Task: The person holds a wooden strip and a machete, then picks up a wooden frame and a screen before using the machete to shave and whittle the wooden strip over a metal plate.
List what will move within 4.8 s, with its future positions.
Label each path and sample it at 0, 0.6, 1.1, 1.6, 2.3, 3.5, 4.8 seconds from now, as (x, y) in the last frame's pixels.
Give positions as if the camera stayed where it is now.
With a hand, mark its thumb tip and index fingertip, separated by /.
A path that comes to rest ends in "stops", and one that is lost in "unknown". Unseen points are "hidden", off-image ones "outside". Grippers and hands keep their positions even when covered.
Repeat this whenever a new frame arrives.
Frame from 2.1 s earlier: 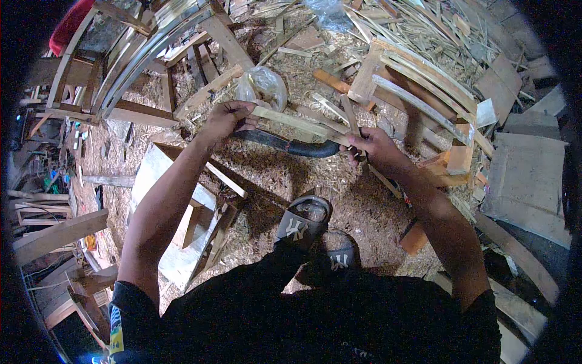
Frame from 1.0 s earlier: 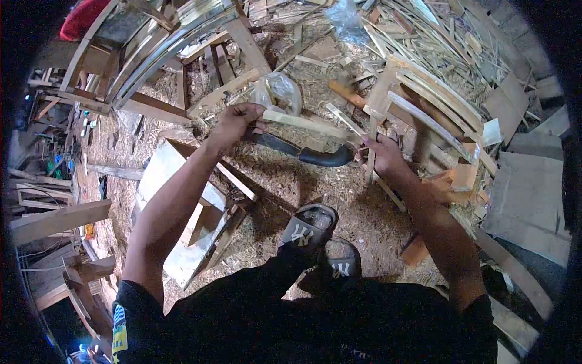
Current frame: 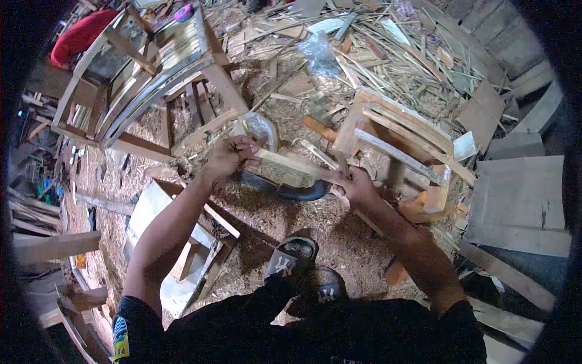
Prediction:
short pale bamboo strip: (296, 167) (325, 178) (325, 175) (313, 171) stops
brown wooden stick: (346, 177) (378, 190) (378, 193) (356, 195) stops
left hand: (255, 145)/(255, 144) (295, 166)/(296, 165) (293, 156)/(294, 158) (283, 142)/(282, 138) (290, 110)/(287, 105) (317, 92)/(316, 89) (308, 99)/(305, 93)
right hand: (331, 175)/(332, 180) (370, 187)/(364, 198) (371, 189)/(364, 194) (364, 231)/(360, 220) (471, 211)/(470, 202) (437, 114)/(438, 108) (473, 111)/(466, 109)

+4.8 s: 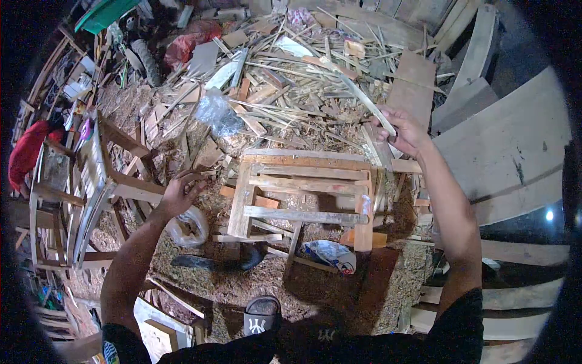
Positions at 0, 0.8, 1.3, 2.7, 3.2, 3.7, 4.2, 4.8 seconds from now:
long curved bamboo strip: (362, 97) (390, 101) (305, 196) (210, 235) (184, 256) (150, 291) (113, 335) (117, 339)
left hand: (203, 183)/(201, 177) (184, 207)/(183, 199) (208, 190)/(212, 186) (151, 227)/(160, 223) (158, 293)/(162, 286) (130, 318)/(135, 317) (100, 350)/(95, 342) (102, 343)/(99, 337)
right hand: (383, 109)/(375, 110) (426, 127)/(419, 123) (355, 226)/(348, 216) (241, 279)/(240, 280) (171, 287)/(169, 284) (151, 289)/(155, 291) (166, 290)/(169, 291) (200, 286)/(204, 286)

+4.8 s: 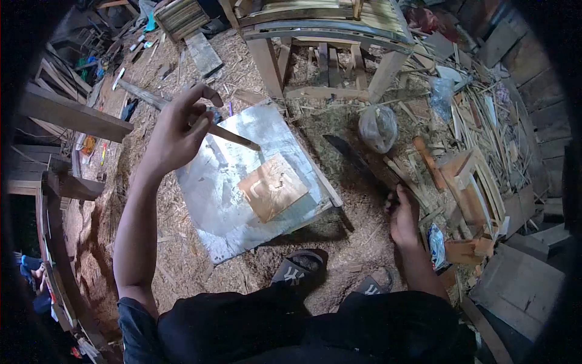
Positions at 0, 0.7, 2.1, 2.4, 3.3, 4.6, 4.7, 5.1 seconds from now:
long curved bamboo strip: (227, 136) (238, 139) (228, 151) (235, 158) (235, 158) hidden hidden hidden
small wooden table frame with dark panel: (300, 9) (300, 9) (300, 9) (300, 9) outside hidden hidden hidden
left hand: (208, 116)/(218, 105) (191, 110)/(226, 116) (181, 152)/(184, 146) (165, 83)/(173, 82) outside unknown
right hand: (401, 184)/(394, 186) (396, 186)/(402, 180) (398, 139)/(396, 131) (409, 1)/(400, 11) outside unknown

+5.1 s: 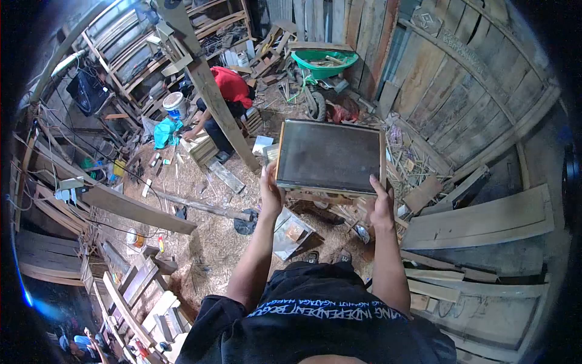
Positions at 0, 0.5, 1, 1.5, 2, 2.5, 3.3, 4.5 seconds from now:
small wooden table frame with dark panel: (330, 157) (340, 160) (359, 193) (379, 245) (361, 278) (352, 286) (355, 290) hidden
left hand: (261, 165)/(281, 154) (287, 163)/(293, 155) (326, 170)/(327, 171) (364, 212)/(362, 212) (357, 249)/(356, 251) (356, 266)/(354, 265) (360, 272)/(358, 271) (283, 237)/(285, 238)
right hand: (372, 175)/(376, 172) (384, 180)/(386, 175) (398, 204)/(402, 209) (409, 268)/(406, 267) (372, 299)/(371, 298) (354, 300)/(351, 303) (355, 304)/(353, 305) (320, 223)/(322, 219)

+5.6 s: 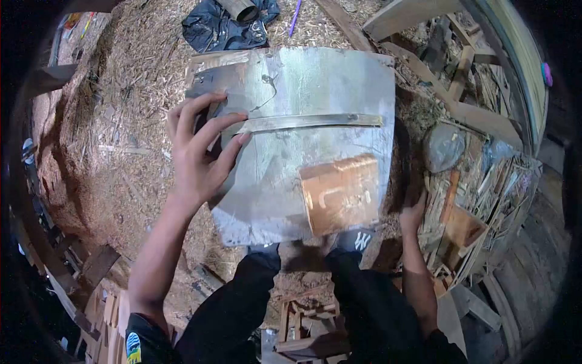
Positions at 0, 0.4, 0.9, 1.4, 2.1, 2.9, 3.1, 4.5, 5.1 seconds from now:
long curved bamboo strip: (309, 121) (302, 124) (297, 139) (267, 253) (314, 314) outside (345, 361) (310, 322) (297, 317)
black-handled machete: hidden hidden (403, 157) (402, 157) (405, 159) (404, 166) (408, 174) (325, 184) (333, 188)
left hand: (237, 135)/(237, 112) (239, 131)/(236, 117) (230, 142)/(223, 127) (161, 241)/(163, 218) (175, 306)/(164, 256) outside/(267, 336) outside/(281, 340) (204, 322)/(243, 309) (205, 311)/(245, 310)
right hand: (408, 191)/(418, 186) (404, 187)/(416, 176) (402, 196)/(409, 191) (397, 196)/(410, 184) (394, 192)/(406, 186) (400, 197)/(408, 193) (402, 204)/(405, 203) (352, 260)/(360, 251) (356, 257)/(360, 247)

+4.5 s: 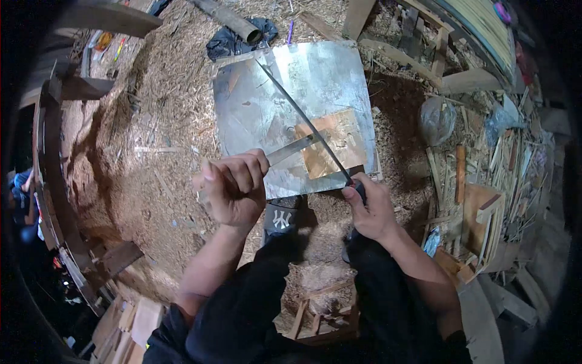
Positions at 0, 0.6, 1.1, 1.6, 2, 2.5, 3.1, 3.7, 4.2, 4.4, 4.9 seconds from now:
long curved bamboo strip: (271, 159) (268, 162) (269, 162) (271, 160) (275, 160) (280, 165) (289, 168) (299, 168) (295, 162) stops
black-handled machete: (308, 123) (315, 127) (317, 118) (328, 116) (322, 117) (329, 115) (326, 121) (318, 121) (316, 126) (330, 84) (319, 123)
left hand: (193, 167)/(230, 193) (198, 162)/(232, 195) (211, 156)/(242, 191) (219, 150)/(244, 186) (215, 153)/(246, 190) (189, 193)/(262, 201) (204, 226)/(266, 213) (185, 221)/(269, 203) (177, 194)/(255, 193) (179, 199)/(257, 195) (184, 190)/(257, 191)
right hand: (342, 188)/(353, 188) (346, 185)/(351, 183) (345, 185)/(354, 180) (351, 185)/(357, 181) (348, 188)/(356, 182) (355, 180)/(356, 194) (354, 180)/(357, 185) (350, 185)/(357, 186) (349, 183)/(361, 188) (367, 201)/(373, 194) (358, 200)/(364, 188)

